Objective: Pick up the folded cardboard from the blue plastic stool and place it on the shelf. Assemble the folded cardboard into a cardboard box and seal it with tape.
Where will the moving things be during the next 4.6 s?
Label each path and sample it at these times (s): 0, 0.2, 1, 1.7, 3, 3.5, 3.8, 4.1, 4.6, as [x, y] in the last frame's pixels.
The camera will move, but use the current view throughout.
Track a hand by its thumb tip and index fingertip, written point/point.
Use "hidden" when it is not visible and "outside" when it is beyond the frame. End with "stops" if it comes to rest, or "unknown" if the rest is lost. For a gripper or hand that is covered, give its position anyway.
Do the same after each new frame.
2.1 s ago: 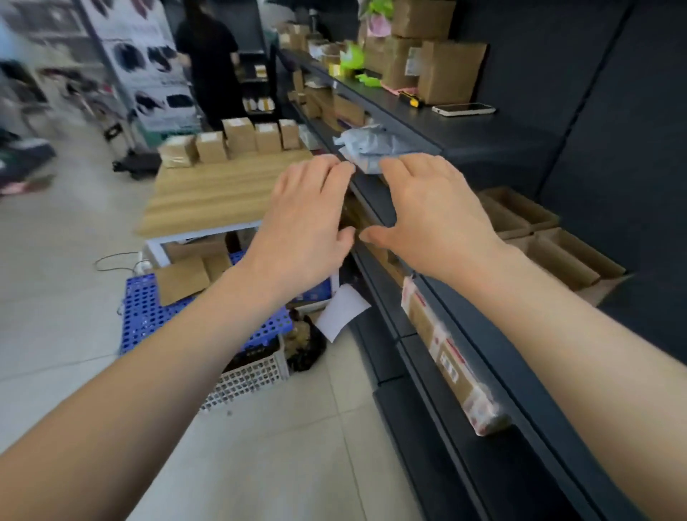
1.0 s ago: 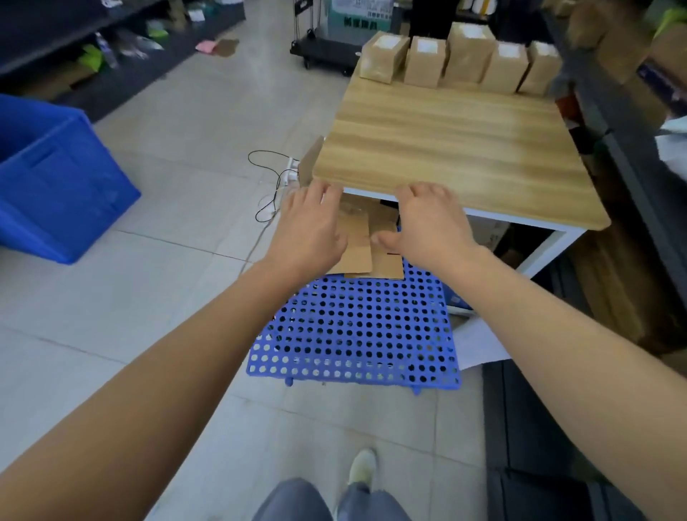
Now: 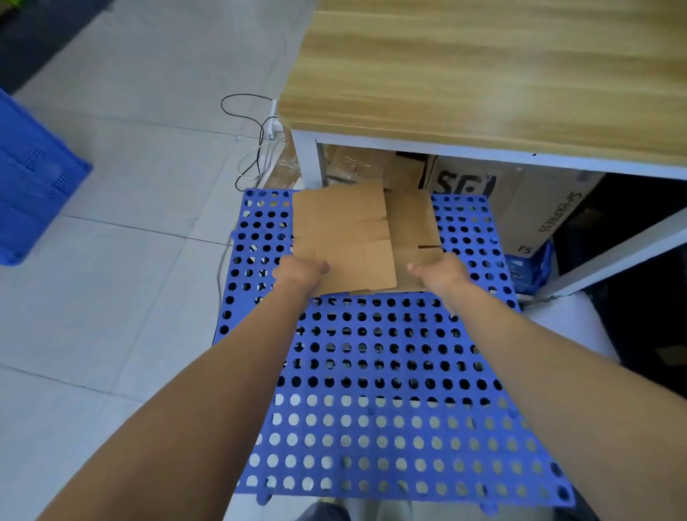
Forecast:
small brown cardboard box with slotted flaps: [408, 238] [408, 238] [475, 215] hidden hidden hidden hidden hidden hidden
small brown creased cardboard box: [342, 238] [342, 238] [370, 200] hidden hidden hidden hidden hidden hidden
left hand: [328, 261]/[294, 265] [325, 258]/[289, 267] [329, 228]/[298, 217] unknown
right hand: [412, 264]/[446, 260] [411, 266]/[450, 259] [533, 230]/[530, 225] unknown

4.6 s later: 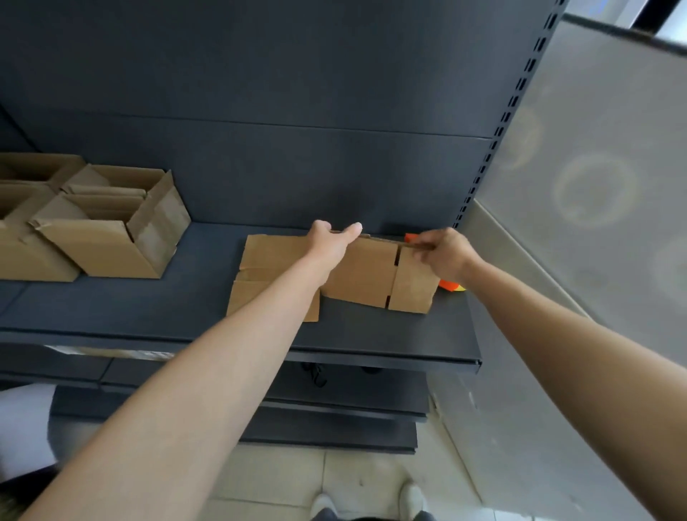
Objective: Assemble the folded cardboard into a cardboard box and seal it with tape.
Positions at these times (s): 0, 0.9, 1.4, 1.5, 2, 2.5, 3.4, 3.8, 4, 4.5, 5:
left hand: [357, 222]/[329, 221] [347, 243]/[320, 247] [342, 246]/[326, 248] [347, 249]/[328, 248] [354, 255]/[330, 249] [354, 253]/[325, 248] [358, 261]/[336, 242] [357, 258]/[343, 240] [356, 255]/[343, 236] [364, 257]/[367, 242] [355, 263]/[352, 243]
right hand: [422, 251]/[409, 242] [405, 239]/[398, 237] [421, 241]/[407, 240] [415, 239]/[403, 240] [422, 239]/[397, 241] [415, 242]/[398, 242] [411, 241]/[399, 243] [409, 239]/[401, 241] [410, 240]/[403, 241] [392, 222]/[406, 240] [409, 236]/[401, 243]

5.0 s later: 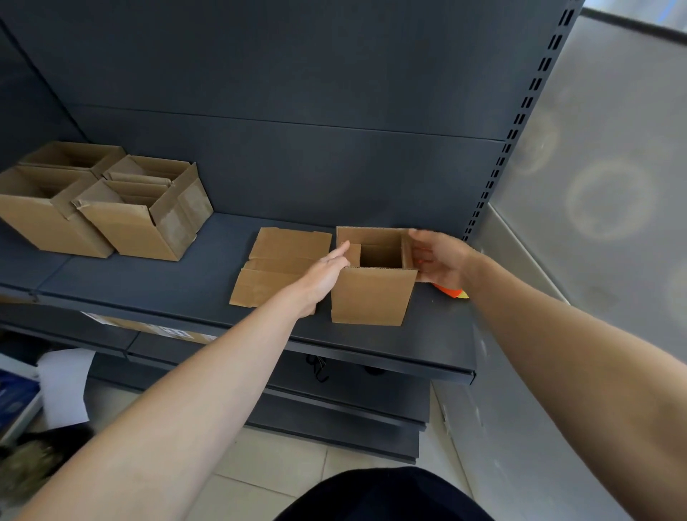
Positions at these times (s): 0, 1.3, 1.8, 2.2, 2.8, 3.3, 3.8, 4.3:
orange tape dispenser with yellowish tape roll: [452, 284] [452, 284] [452, 284] [472, 248] [506, 180] [378, 212] [356, 208] [359, 211]
left hand: [347, 259]/[350, 240] [366, 265]/[345, 235] [373, 255]/[366, 258] [371, 258]/[365, 260] [368, 258]/[366, 258] [347, 198]/[364, 224] [356, 210]/[363, 215] [338, 207]/[354, 223]
right hand: [406, 236]/[399, 244] [401, 236]/[399, 246] [400, 262]/[396, 248] [430, 273]/[447, 258] [445, 169]/[442, 202] [408, 180]/[415, 210] [408, 178]/[415, 211] [404, 176]/[412, 209]

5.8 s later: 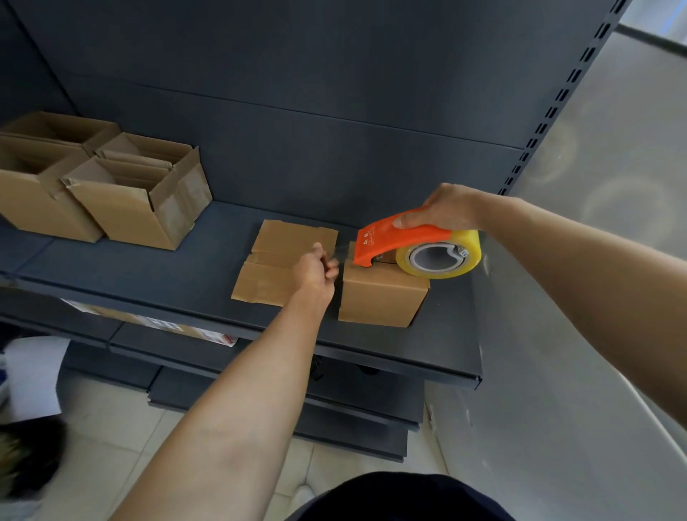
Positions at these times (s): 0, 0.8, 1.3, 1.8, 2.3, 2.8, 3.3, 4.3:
small brown cardboard box with slotted flaps: [383, 288] [383, 288] [391, 286] [391, 286] [396, 279] stops
orange tape dispenser with yellowish tape roll: [421, 245] [420, 247] [425, 247] [428, 244] [539, 253] [540, 278] [480, 281] [450, 286]
left hand: [321, 250]/[324, 252] [349, 261]/[329, 265] [384, 283]/[372, 233] [382, 282]/[374, 236] [380, 279]/[379, 236] [378, 279]/[378, 237] [377, 281]/[376, 238] [380, 279]/[370, 231]
right hand: [390, 220]/[423, 228] [387, 224]/[417, 229] [397, 215]/[426, 224] [403, 221]/[425, 226] [525, 236]/[534, 241] [521, 263]/[544, 264] [456, 273]/[480, 262] [437, 242]/[443, 261]

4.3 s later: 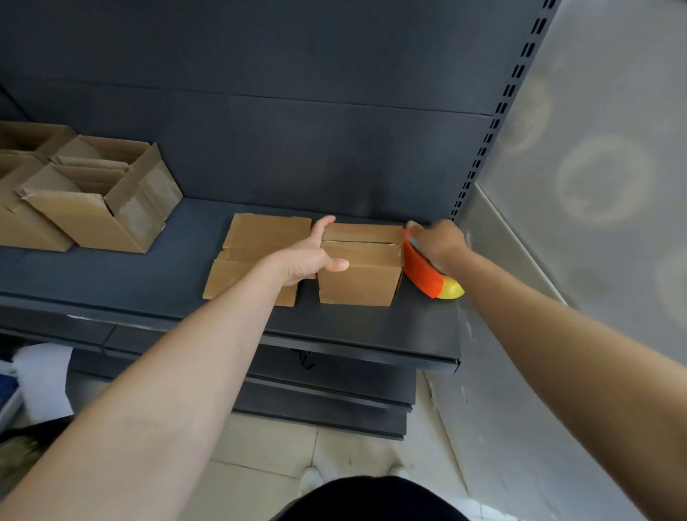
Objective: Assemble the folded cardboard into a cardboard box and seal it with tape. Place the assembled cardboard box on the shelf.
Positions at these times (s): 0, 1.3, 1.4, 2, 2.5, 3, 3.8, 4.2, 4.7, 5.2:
small brown cardboard box with slotted flaps: [360, 264] [364, 264] [363, 263] [273, 183] [180, 177] [193, 188] stops
small brown creased cardboard box: [259, 257] [259, 257] [259, 257] [259, 257] [259, 257] [259, 257] [258, 255] [305, 248] [341, 258] [340, 268]
left hand: [347, 268]/[337, 218] [330, 251]/[329, 244] [332, 229]/[328, 241] [224, 163]/[228, 172] [137, 166]/[130, 163] [161, 174]/[157, 182] [229, 227]/[228, 235] [269, 234]/[264, 242] [309, 206]/[310, 215] [320, 227]/[315, 233]
right hand: [406, 224]/[417, 243] [413, 224]/[410, 252] [411, 225]/[409, 249] [305, 142]/[310, 171] [220, 160]/[203, 176] [218, 168]/[219, 183] [287, 241]/[296, 249] [325, 230]/[337, 215] [340, 224]/[343, 217] [365, 234]/[410, 231]

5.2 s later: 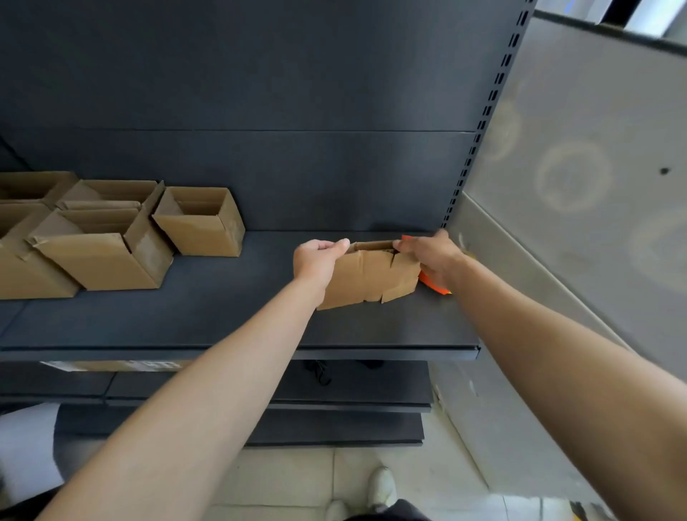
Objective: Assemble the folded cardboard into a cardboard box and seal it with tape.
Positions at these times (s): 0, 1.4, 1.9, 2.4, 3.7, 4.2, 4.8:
small brown creased cardboard box: [368, 275] [378, 282] [374, 284] [378, 281] [376, 284] [376, 284] [378, 291]
left hand: [347, 240]/[340, 247] [340, 261]/[328, 255] [346, 267]/[325, 253] [350, 266]/[339, 259] [374, 268]/[353, 257] [373, 275]/[321, 247] [369, 267]/[370, 265]
right hand: [387, 241]/[419, 236] [393, 225]/[383, 243] [381, 234]/[387, 245] [413, 239]/[394, 244] [390, 258]/[387, 253] [393, 227]/[387, 249] [393, 263]/[386, 252]

